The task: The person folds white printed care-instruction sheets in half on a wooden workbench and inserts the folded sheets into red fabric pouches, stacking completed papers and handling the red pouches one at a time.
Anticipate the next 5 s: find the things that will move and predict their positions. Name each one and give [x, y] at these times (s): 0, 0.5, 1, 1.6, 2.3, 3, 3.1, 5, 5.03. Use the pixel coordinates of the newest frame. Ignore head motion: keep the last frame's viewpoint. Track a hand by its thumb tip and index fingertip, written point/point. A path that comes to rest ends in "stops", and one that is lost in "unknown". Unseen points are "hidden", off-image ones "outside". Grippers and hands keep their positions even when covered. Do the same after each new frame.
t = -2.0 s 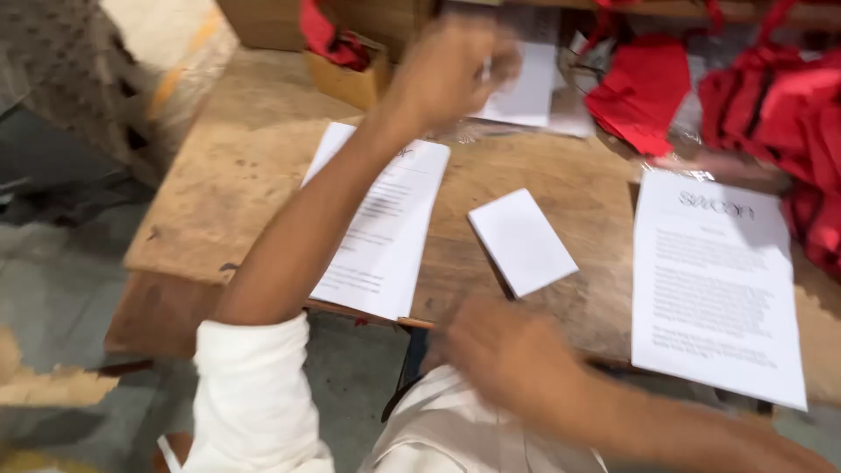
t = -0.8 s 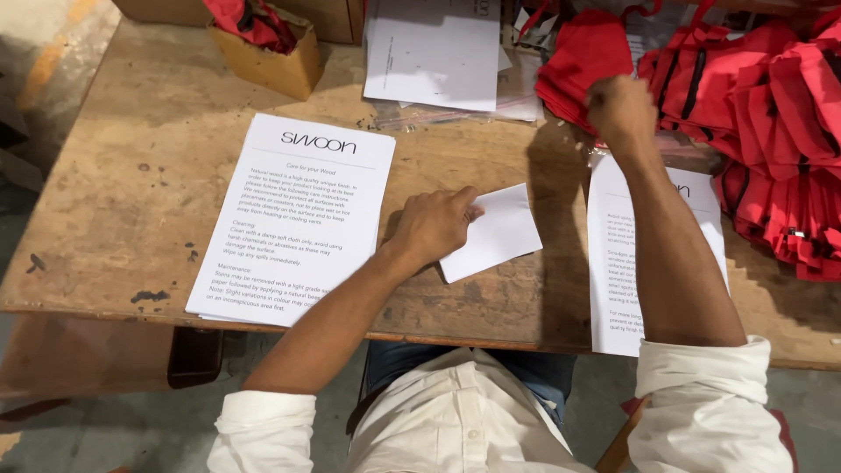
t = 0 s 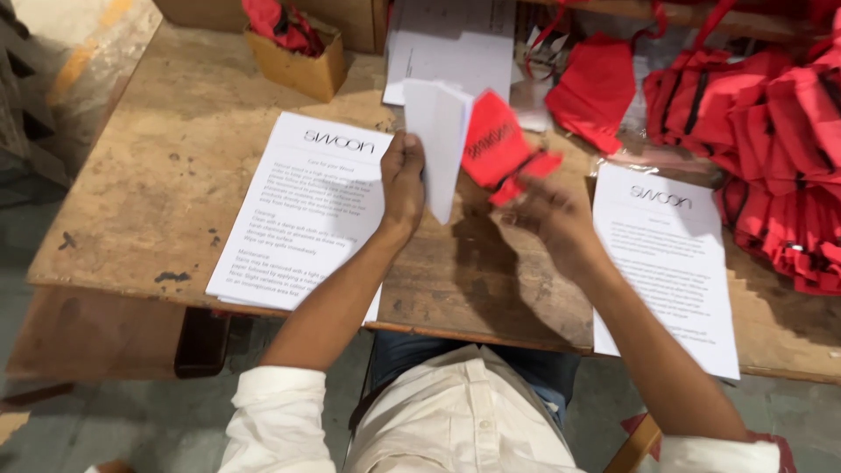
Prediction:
folded white paper: [440, 145] [533, 188] [594, 204] [562, 206] [577, 212] [632, 227] [638, 245] hidden hidden
red HARDWARE fabric pouch: [499, 145] [473, 160] [485, 162] [487, 162] [537, 190] [502, 206] [498, 204] [467, 199] [466, 200]
left hand: [414, 136]/[432, 147] [504, 191]/[507, 182] [539, 215]/[538, 195] [530, 206]/[533, 189] [499, 216]/[501, 207] [506, 238]/[501, 235] [507, 240]/[500, 237] [512, 228]/[511, 223] [513, 228]/[514, 220]
right hand: [521, 200]/[520, 174] [534, 228]/[534, 214] [584, 236]/[587, 215] [563, 238]/[558, 223] [567, 226]/[554, 228] [604, 252]/[629, 240] [615, 279]/[671, 265] unknown

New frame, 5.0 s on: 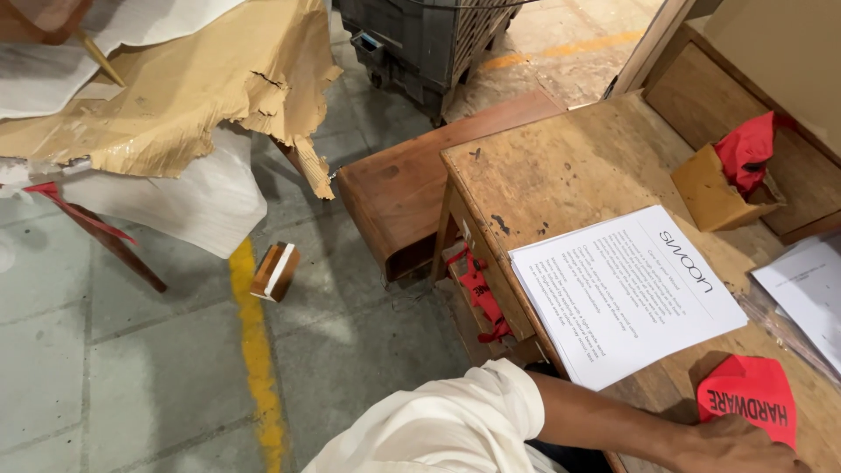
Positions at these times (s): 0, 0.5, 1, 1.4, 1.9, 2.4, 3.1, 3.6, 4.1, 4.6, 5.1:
red HARDWARE fabric pouch: [748, 398] [747, 389] [770, 401] [787, 394] [816, 405] [833, 410] outside [834, 417] [836, 415] outside outside
left hand: outside/[786, 471] outside/[798, 466] outside outside [825, 468]/[821, 462] outside outside [791, 465]/outside outside [778, 450]/[807, 460] outside

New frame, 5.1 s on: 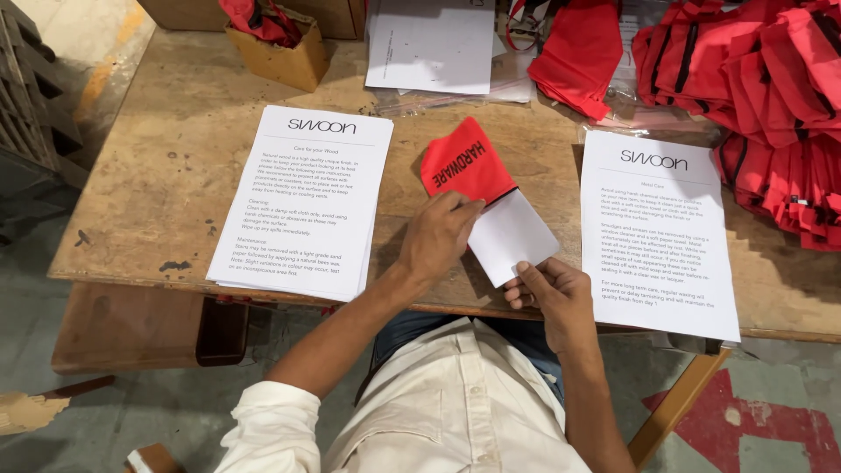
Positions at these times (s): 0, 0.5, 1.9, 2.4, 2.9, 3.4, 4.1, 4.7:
red HARDWARE fabric pouch: [465, 167] [475, 167] [483, 192] [480, 191] [473, 193] [472, 201] [484, 183] [486, 182]
left hand: [478, 216]/[485, 206] [503, 219]/[513, 202] [517, 226]/[520, 209] [509, 223]/[514, 209] [500, 219]/[504, 204] [494, 218]/[493, 193] [495, 231]/[497, 198] [490, 247]/[497, 207]
right hand: [522, 264]/[515, 272] [517, 264]/[507, 271] [524, 255]/[535, 227] [513, 240]/[517, 234] [517, 246]/[521, 235] [509, 254]/[502, 230] [493, 238]/[510, 228] [520, 216]/[544, 203]

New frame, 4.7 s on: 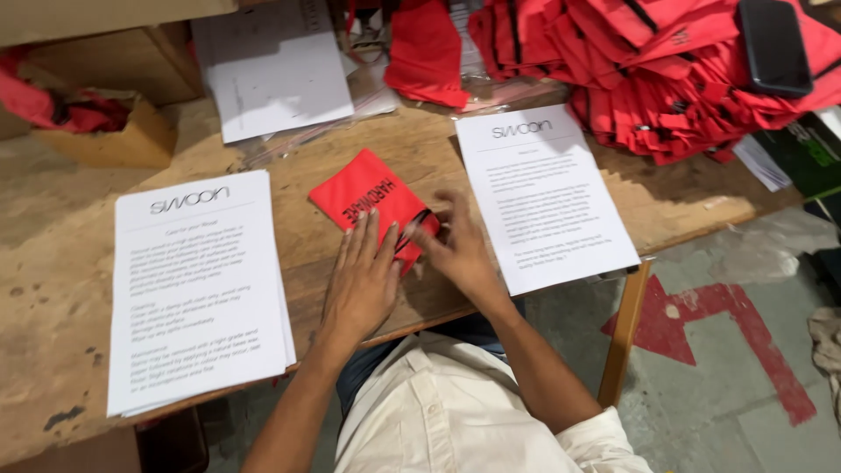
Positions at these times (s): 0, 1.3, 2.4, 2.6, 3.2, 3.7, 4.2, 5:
Swoon Metal Care sheet: [543, 196] [543, 196] [535, 187] [531, 191] [525, 194] [547, 191] [375, 230] [410, 206]
left hand: [399, 263]/[391, 223] [387, 267]/[373, 235] [421, 272]/[419, 253] [494, 262]/[499, 263] [490, 257]/[505, 261] [499, 264]/[460, 211] outside/[432, 416] [249, 379]/[245, 332]
right hand: [414, 225]/[433, 204] [492, 278]/[506, 223] [533, 260]/[527, 247] [521, 274]/[519, 255] [514, 297]/[514, 268] [562, 241]/[560, 230] [394, 272]/[398, 267] [408, 265]/[416, 253]

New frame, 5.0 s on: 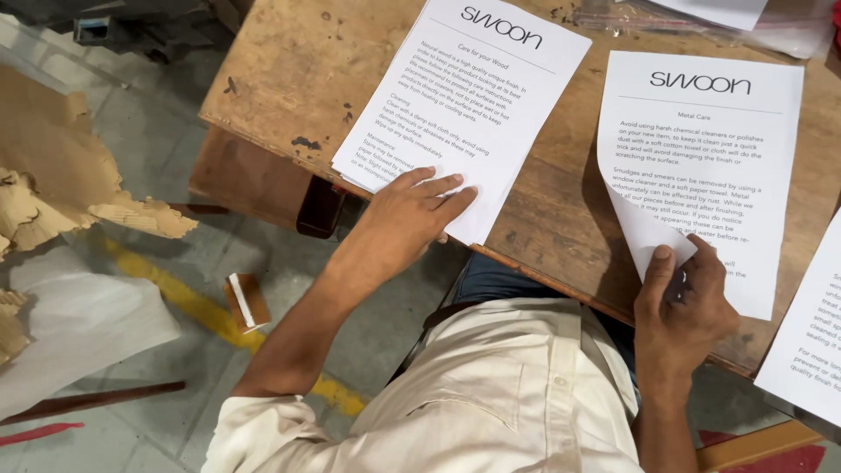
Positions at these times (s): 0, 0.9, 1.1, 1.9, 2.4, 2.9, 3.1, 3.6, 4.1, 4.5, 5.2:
Swoon Metal Care sheet: [699, 181] [692, 195] [732, 227] [745, 235] stops
Swoon wood care sheet: [463, 112] [501, 116] [653, 141] [661, 173] [661, 162] [648, 162] stops
Swoon media unit assembly instructions: [710, 11] [710, 11] [710, 11] [710, 11] [710, 11] [710, 11] outside outside outside outside [692, 145]
left hand: [443, 228]/[472, 189] [545, 193]/[535, 177] [672, 256]/[665, 231] [633, 296]/[675, 265] [634, 290]/[671, 255] [632, 282]/[664, 256] [642, 278]/[663, 262] [639, 278]/[664, 257] [644, 286]/[662, 261] [644, 284]/[665, 261] [631, 305]/[645, 300]
right hand: [669, 248]/[688, 242] [610, 279]/[618, 242] [596, 296]/[605, 256] outside [724, 356]/[739, 351] [746, 34]/outside [736, 23]/outside [742, 20]/outside [751, 7]/outside outside [705, 292]/[691, 259]

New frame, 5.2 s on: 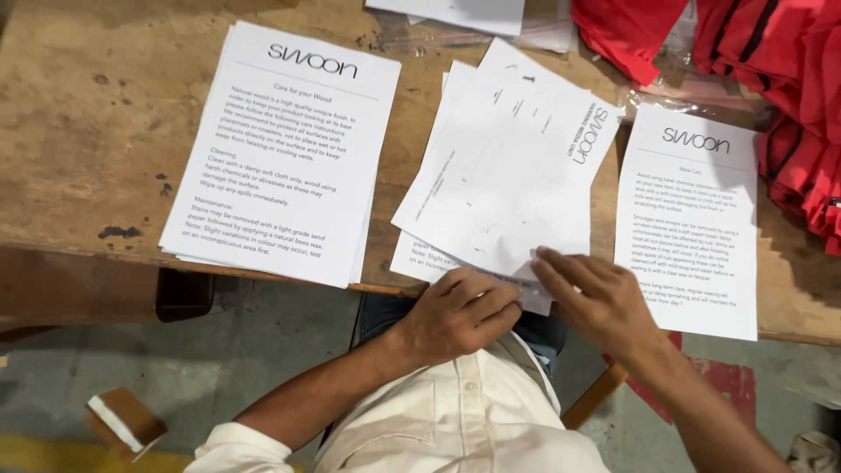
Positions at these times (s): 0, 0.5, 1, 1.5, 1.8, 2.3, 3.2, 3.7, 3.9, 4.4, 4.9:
Swoon Metal Care sheet: [536, 302] [536, 302] [536, 302] [536, 302] [536, 302] [536, 302] [577, 266] [537, 201] [585, 220] [623, 207] [599, 163]
Swoon wood care sheet: [420, 256] [420, 256] [420, 256] [469, 254] [471, 255] [470, 259] [471, 299] [524, 206] [563, 224] [614, 205] [589, 161]
Swoon media unit assembly instructions: [510, 164] [513, 193] [527, 193] [522, 184] [524, 184] [526, 186] [514, 199] [532, 188] [565, 201] [596, 198] [582, 157]
left hand: [504, 316]/[512, 310] [497, 315]/[513, 286] [498, 286]/[512, 270] [507, 270]/[499, 257] [512, 277]/[504, 255] [505, 275]/[496, 261] [462, 310]/[494, 249] [506, 302]/[520, 262] [542, 359]/[561, 300] [479, 174]/[400, 43] [451, 143]/[427, 91]
right hand: [557, 283]/[537, 261] [569, 300]/[574, 272] [583, 332]/[606, 308] [534, 331]/[577, 284] [539, 328]/[571, 284] [533, 343]/[600, 272] [533, 319]/[584, 262] [521, 334]/[600, 260] [551, 288]/[563, 265] [713, 208]/[726, 196] [668, 201]/[687, 180]

